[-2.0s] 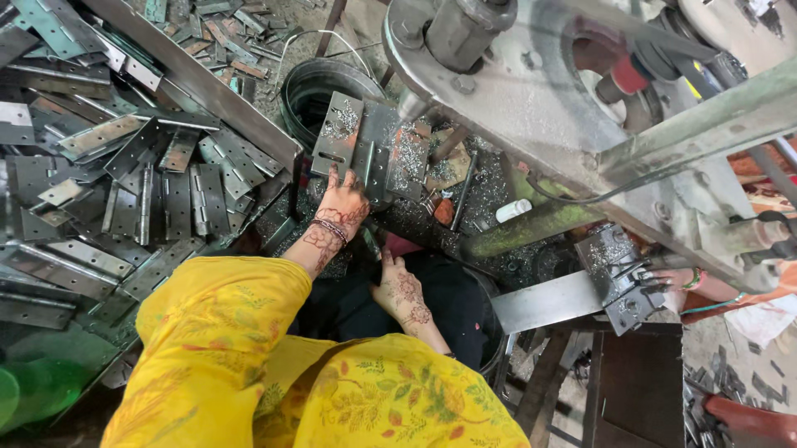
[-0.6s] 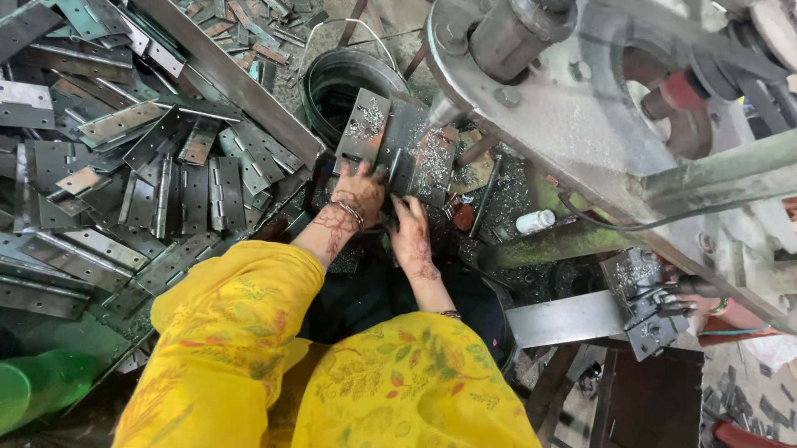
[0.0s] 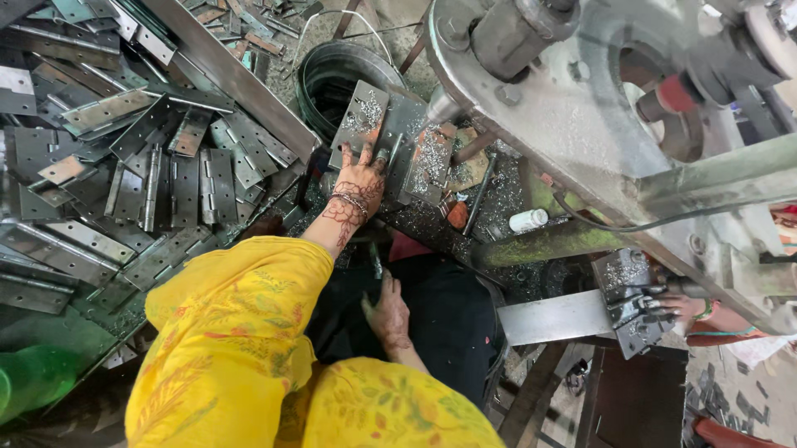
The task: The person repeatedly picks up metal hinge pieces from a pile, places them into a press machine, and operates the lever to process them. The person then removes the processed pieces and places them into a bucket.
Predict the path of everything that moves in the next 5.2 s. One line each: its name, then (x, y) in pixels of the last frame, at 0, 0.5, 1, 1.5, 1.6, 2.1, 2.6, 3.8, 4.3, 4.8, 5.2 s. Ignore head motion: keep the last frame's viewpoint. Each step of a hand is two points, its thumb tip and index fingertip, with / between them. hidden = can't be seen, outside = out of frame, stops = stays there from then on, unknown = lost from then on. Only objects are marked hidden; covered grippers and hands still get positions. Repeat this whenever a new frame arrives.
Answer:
metal crank lever with black grip: (375, 259) (387, 245) (378, 259) (373, 263) (377, 259) (386, 246) (382, 255) (379, 249) (378, 245) (379, 246) (383, 250)
steel butt hinge: (395, 149) (396, 144) (397, 136) (403, 123) (404, 119) (405, 115) (410, 109) stops
steel butt hinge: (152, 187) (152, 187) (152, 187) (152, 187) (152, 187) (152, 187) (152, 187) (188, 145) (390, 166) (390, 163) (397, 147)
left hand: (375, 187)/(385, 169) (383, 180)/(382, 166) (388, 177)/(383, 164) (392, 161)/(391, 151) (390, 168)/(390, 154) (387, 165)/(388, 144) (393, 162)/(394, 146) (185, 165)/(165, 141) (371, 200)/(381, 181) (375, 202)/(378, 194) (384, 189)/(387, 188)
right hand: (363, 296)/(388, 265) (384, 289)/(404, 247) (367, 297)/(389, 262) (361, 298)/(385, 265) (362, 298)/(385, 266) (380, 291)/(399, 254) (371, 296)/(392, 261) (379, 298)/(391, 259) (378, 297)/(391, 257) (380, 300)/(391, 258) (377, 293)/(396, 257)

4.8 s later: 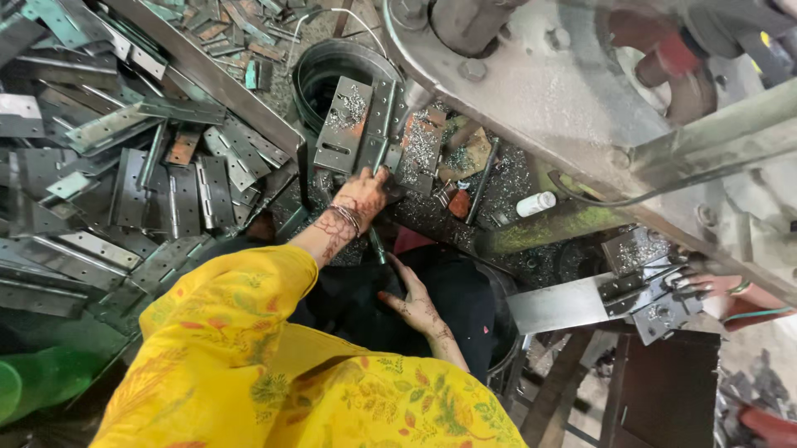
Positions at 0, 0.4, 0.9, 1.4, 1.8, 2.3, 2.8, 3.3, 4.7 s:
metal crank lever with black grip: (376, 243) (383, 246) (380, 254) (378, 261) (385, 240) (378, 253) (384, 242) (376, 259) (387, 238)
steel butt hinge: (380, 159) (386, 142) (386, 147) (385, 133) (388, 126) (389, 114) (387, 112) (390, 109) hidden
left hand: (371, 199)/(374, 191) (379, 185)/(382, 185) (373, 176)/(374, 161) (383, 172)/(379, 161) (382, 166)/(379, 158) (383, 159)/(383, 152) (380, 156)/(381, 134) (381, 153)/(382, 138) (367, 169)/(370, 156)
right hand: (380, 296)/(389, 254) (379, 290)/(397, 253) (372, 289)/(392, 255) (369, 292)/(390, 260) (382, 283)/(400, 249) (368, 289)/(386, 258) (383, 279)/(400, 244) (368, 296)/(387, 262) (400, 240)/(410, 219)

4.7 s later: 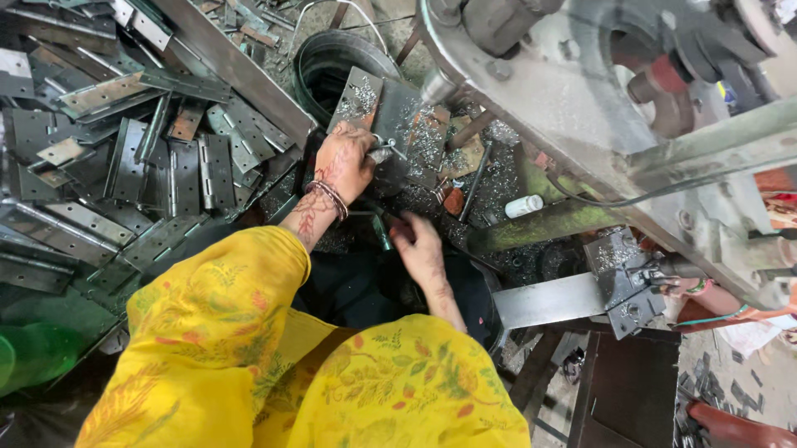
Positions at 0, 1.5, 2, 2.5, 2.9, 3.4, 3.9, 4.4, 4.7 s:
metal crank lever with black grip: (380, 230) (368, 244) (371, 241) (376, 236) (368, 257) (375, 236) (370, 249) (371, 244) (370, 252)
steel butt hinge: (381, 152) (383, 141) (384, 139) (386, 137) (386, 131) (390, 122) (393, 112) (395, 101) (398, 103)
left hand: (369, 160)/(373, 147) (363, 179)/(371, 166) (367, 173)/(373, 160) (371, 175)/(371, 161) (375, 166)/(376, 148) (379, 156)/(377, 148) (377, 162)/(376, 146) (379, 152)/(376, 135) (382, 151)/(383, 134)
right hand: (393, 233)/(404, 213) (356, 285)/(379, 254) (362, 277)/(384, 248) (370, 276)/(389, 243) (358, 282)/(378, 252) (373, 275)/(391, 241) (357, 280)/(379, 249) (362, 280)/(382, 247) (360, 283)/(379, 255)

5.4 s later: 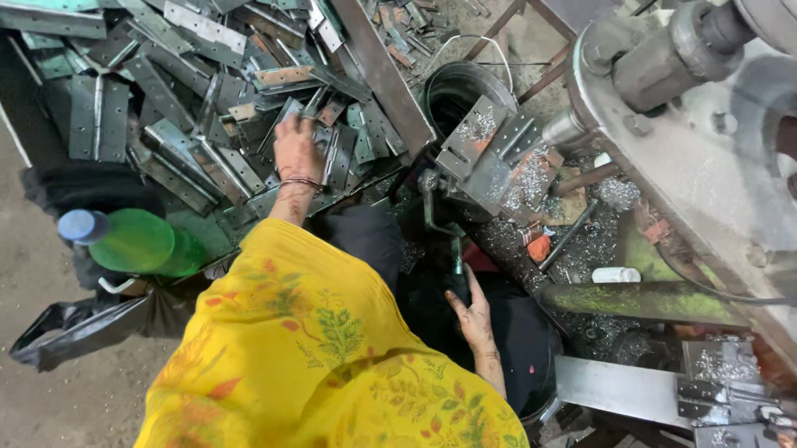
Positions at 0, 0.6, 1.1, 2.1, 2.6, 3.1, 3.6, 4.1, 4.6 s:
steel butt hinge: (294, 115) (299, 77) (503, 178) (500, 162) (504, 153) (503, 146) (508, 143) (516, 143) (515, 141)
left hand: (317, 145)/(313, 120) (296, 97)/(299, 74) (490, 204)/(510, 197) (476, 202)/(480, 187) (479, 189)/(480, 178) (483, 188)/(481, 177) (489, 176)/(489, 170) (487, 183)/(488, 173) (495, 178)/(492, 165)
right hand: (448, 293)/(466, 265) (448, 294)/(468, 264) (447, 290)/(469, 262) (430, 290)/(461, 267) (450, 284)/(477, 258) (429, 286)/(457, 264) (429, 289)/(458, 266) (442, 285)/(469, 261) (437, 286)/(467, 261)

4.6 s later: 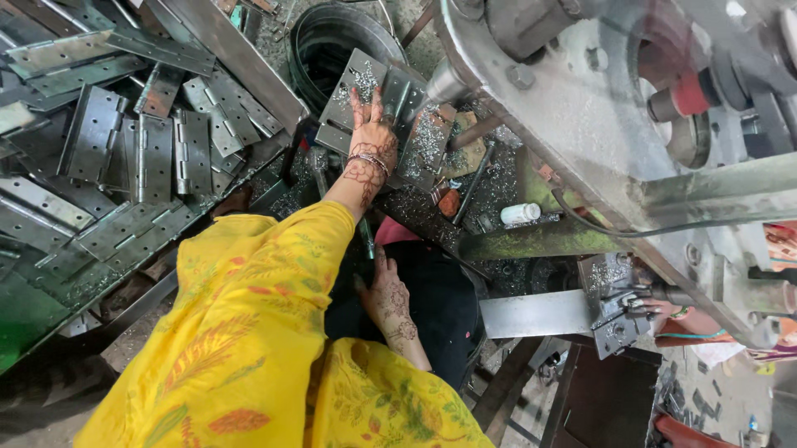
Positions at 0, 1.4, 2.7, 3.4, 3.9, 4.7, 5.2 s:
steel butt hinge: hidden hidden (412, 169) (381, 151) (387, 139) (393, 132) (393, 124)
left hand: (389, 148)/(383, 132) (366, 156)/(366, 144) (373, 145)/(380, 129) (358, 188)/(366, 169) (364, 175)/(371, 160) (366, 180)/(370, 168) (373, 167)/(373, 155)
right hand: (354, 280)/(379, 244) (355, 279)/(378, 244) (424, 199)/(431, 192) (369, 239)/(386, 201) (348, 288)/(374, 258) (345, 285)/(370, 256) (361, 281)/(383, 247)

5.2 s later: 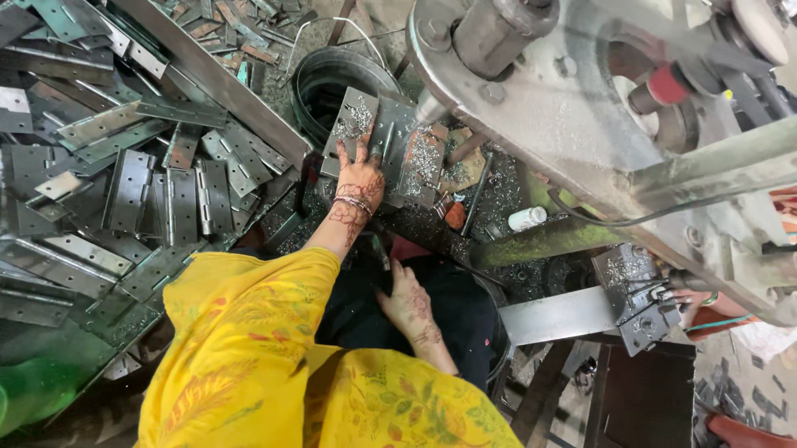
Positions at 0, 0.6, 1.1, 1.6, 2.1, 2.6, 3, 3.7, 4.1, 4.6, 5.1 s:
steel butt hinge: (387, 142) (388, 133) (393, 130) (397, 109) (403, 111) (387, 118) stops
steel butt hinge: hidden hidden hidden hidden hidden (188, 200) (188, 200) (174, 207) (176, 203) (162, 211) (207, 161)
left hand: (375, 185)/(374, 173) (377, 173)/(375, 164) (380, 171)/(380, 161) (383, 159)/(380, 143) (388, 155)/(386, 147) (166, 203)/(158, 188) (172, 219)/(153, 196) (177, 232)/(146, 211) (207, 228)/(175, 207) (174, 221)/(142, 207) (211, 182)/(200, 148)

